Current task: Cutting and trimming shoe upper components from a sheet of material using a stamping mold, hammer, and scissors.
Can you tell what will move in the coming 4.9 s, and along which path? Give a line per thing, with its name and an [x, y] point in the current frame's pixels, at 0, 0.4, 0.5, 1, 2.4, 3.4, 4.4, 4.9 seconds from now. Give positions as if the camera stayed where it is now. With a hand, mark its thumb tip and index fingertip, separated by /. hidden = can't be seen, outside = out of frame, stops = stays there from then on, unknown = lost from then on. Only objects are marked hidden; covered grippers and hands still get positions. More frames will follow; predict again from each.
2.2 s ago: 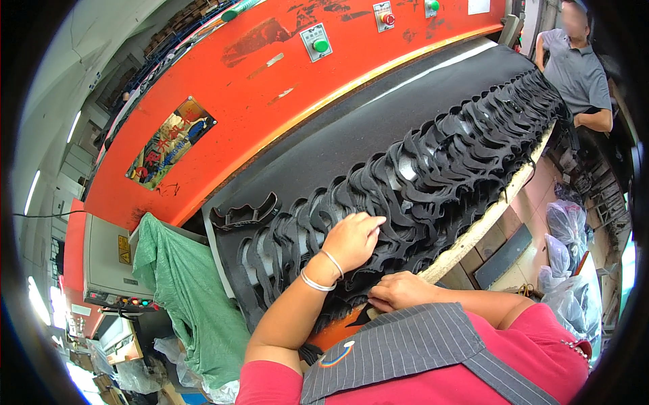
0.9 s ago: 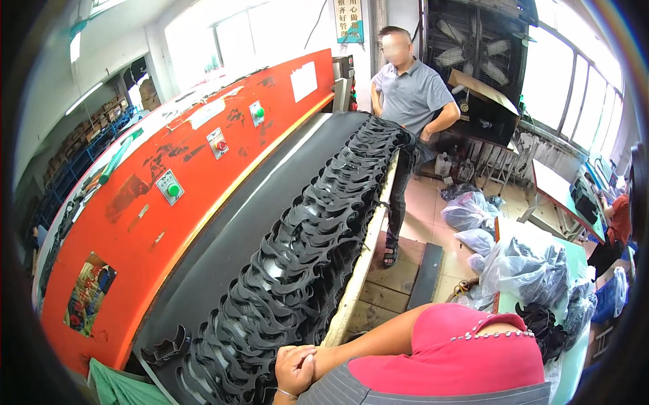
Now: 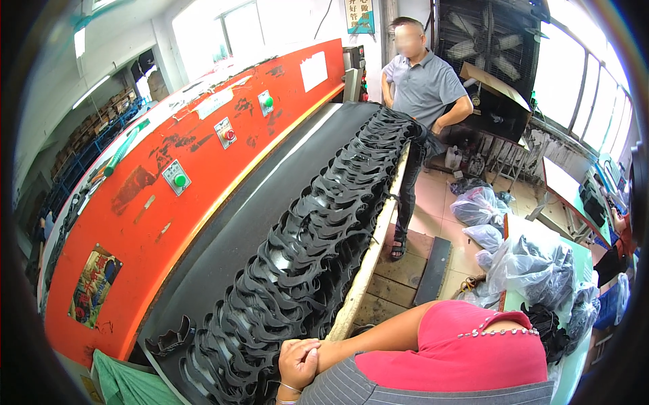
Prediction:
left hand: [316, 350]/[319, 345] [316, 350]/[318, 345] [316, 350]/[318, 346] [316, 350]/[318, 345] [285, 338]/[255, 328] [285, 338]/[285, 331] stops
right hand: [305, 376]/[293, 370] [305, 374]/[292, 369] [305, 374]/[292, 369] [308, 376]/[295, 371] [305, 374]/[307, 367] stops

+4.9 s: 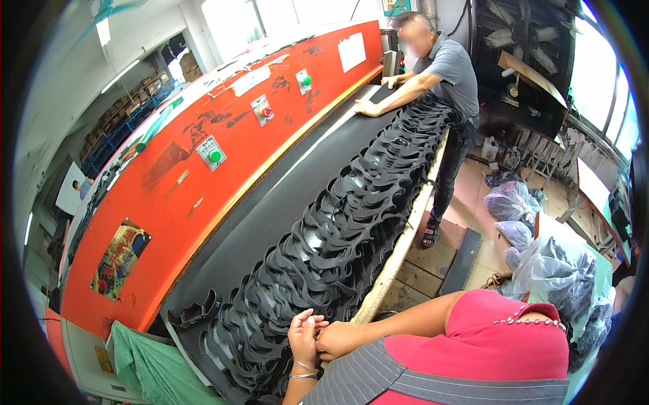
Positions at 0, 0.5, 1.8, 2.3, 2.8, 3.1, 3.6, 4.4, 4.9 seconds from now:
left hand: [310, 317]/[311, 311] [308, 317]/[311, 311] [308, 318]/[310, 311] [309, 318]/[310, 311] [309, 318]/[310, 311] [309, 318]/[310, 312] [306, 319]/[308, 312] [319, 202]/[316, 195] [314, 202]/[312, 203]
right hand: [325, 356]/[328, 349] [326, 356]/[327, 349] [324, 356]/[327, 349] [324, 356]/[327, 349] [325, 357]/[327, 349] [325, 357]/[328, 350] [323, 355]/[321, 352] [340, 185]/[332, 184] [338, 179]/[340, 176]

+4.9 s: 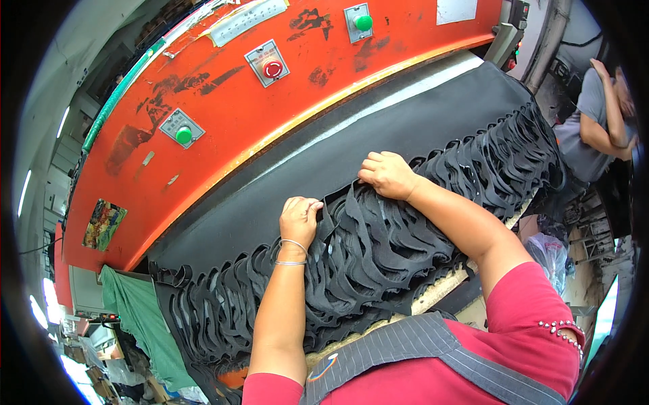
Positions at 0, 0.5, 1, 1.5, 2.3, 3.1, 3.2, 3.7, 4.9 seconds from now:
large black sheet with cutouts: [340, 202] [343, 203] [343, 201] [379, 191] [383, 181] [295, 230] [280, 238] [274, 238] [247, 257]
left hand: [319, 205]/[317, 204] [331, 206]/[331, 199] [335, 199]/[334, 197] [328, 223]/[329, 210] [309, 222]/[304, 202] [186, 267]/[184, 264] [164, 285]/[165, 287] [169, 274]/[169, 283] [184, 293]/[172, 287]
right hand: [365, 184]/[369, 180] [355, 205]/[341, 193] unknown

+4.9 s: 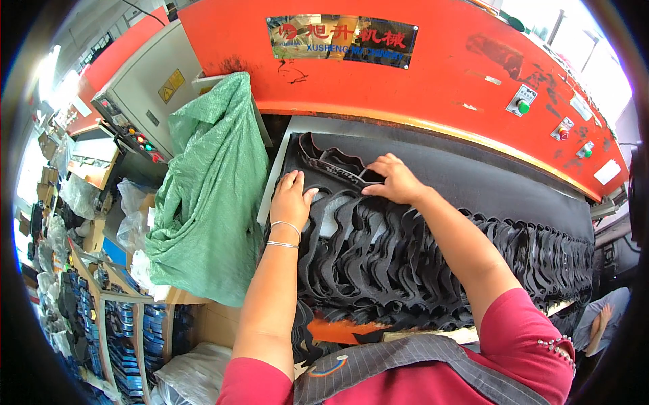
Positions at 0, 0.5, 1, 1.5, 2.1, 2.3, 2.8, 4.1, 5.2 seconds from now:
curved steel cutting die: [338, 167] [345, 174] [346, 175] [351, 170] hidden hidden hidden [343, 182] [356, 192]
left hand: [313, 192]/[299, 174] [314, 195]/[298, 166] [311, 195]/[299, 170] [304, 185]/[286, 158] [493, 201]/[495, 192] [535, 178]/[533, 172] [491, 183]/[481, 187] [328, 193]/[327, 187] [342, 205]/[340, 201]
right hand: [366, 196]/[368, 170] [382, 196]/[385, 160] [379, 195]/[382, 166] [394, 202]/[402, 154] [579, 165]/[580, 160] [595, 154]/[598, 155] [586, 139]/[592, 147] [370, 196]/[374, 193] [529, 38]/[506, 28]

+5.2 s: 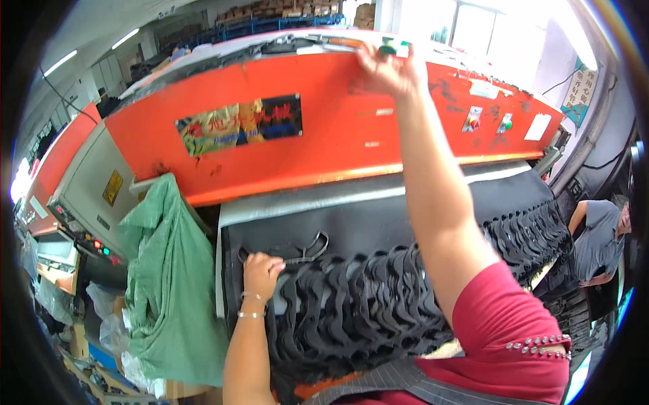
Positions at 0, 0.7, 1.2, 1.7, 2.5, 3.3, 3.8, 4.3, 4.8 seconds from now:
curved steel cutting die: [286, 253] [271, 251] [271, 251] [271, 251] [277, 246] [270, 251] [256, 249] [271, 246] [246, 242]
green-handled hammer: [389, 48] [524, 241] [459, 240] [321, 275] [365, 210] [365, 33] stops
left hand: [284, 266]/[281, 263] [254, 276]/[242, 260] [251, 273]/[235, 259] [252, 272]/[236, 258] [268, 250]/[261, 250] [260, 265]/[223, 238] [267, 264]/[230, 236] [265, 262]/[235, 239] [263, 260]/[227, 237]
right hand: [407, 48]/[382, 50] [435, 286]/[412, 255] [390, 286]/[380, 271] [368, 298]/[376, 287] [377, 252]/[391, 253] [273, 181]/[269, 169] [274, 253]/[266, 241] [309, 252]/[306, 242] [289, 217]/[292, 214]

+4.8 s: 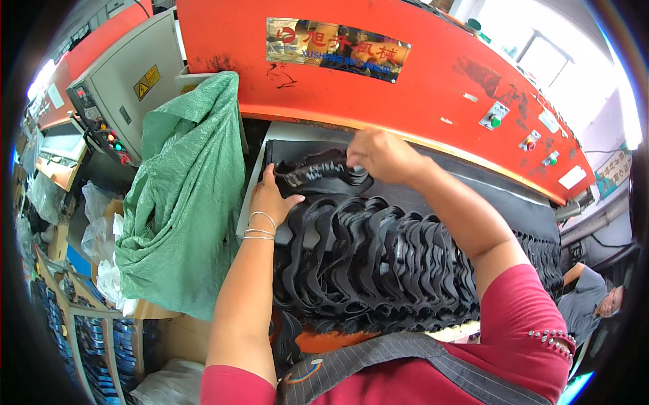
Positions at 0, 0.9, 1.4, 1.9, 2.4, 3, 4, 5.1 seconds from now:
curved steel cutting die: [316, 171] [398, 225] [406, 231] [406, 231] [407, 231] [450, 254] [460, 274] [460, 274]
orange-handled scissors: [460, 23] [460, 23] [460, 23] [460, 23] [460, 23] [460, 23] [432, 11] [408, 178]
single curved black shoe piece: [322, 187] [348, 185] [347, 183] [361, 181] [353, 182] [353, 182] [353, 182] [323, 189]
stack of curved black shoe pieces: [316, 167] [400, 223] [409, 229] [409, 229] [415, 230] [471, 257] [423, 280] [423, 280]
left hand: [299, 199]/[269, 164] [350, 172]/[344, 169] [326, 192]/[312, 163] [329, 195]/[323, 171] [333, 210]/[320, 187] [459, 285]/[446, 264] [404, 264]/[391, 243] [349, 198]/[339, 191]
right hand: [355, 163]/[358, 161] [384, 236]/[400, 211] [365, 172]/[362, 176] [365, 174]/[366, 184] [379, 249]/[385, 232] [441, 307]/[438, 291] [415, 18]/[414, 17] [407, 194]/[415, 186]

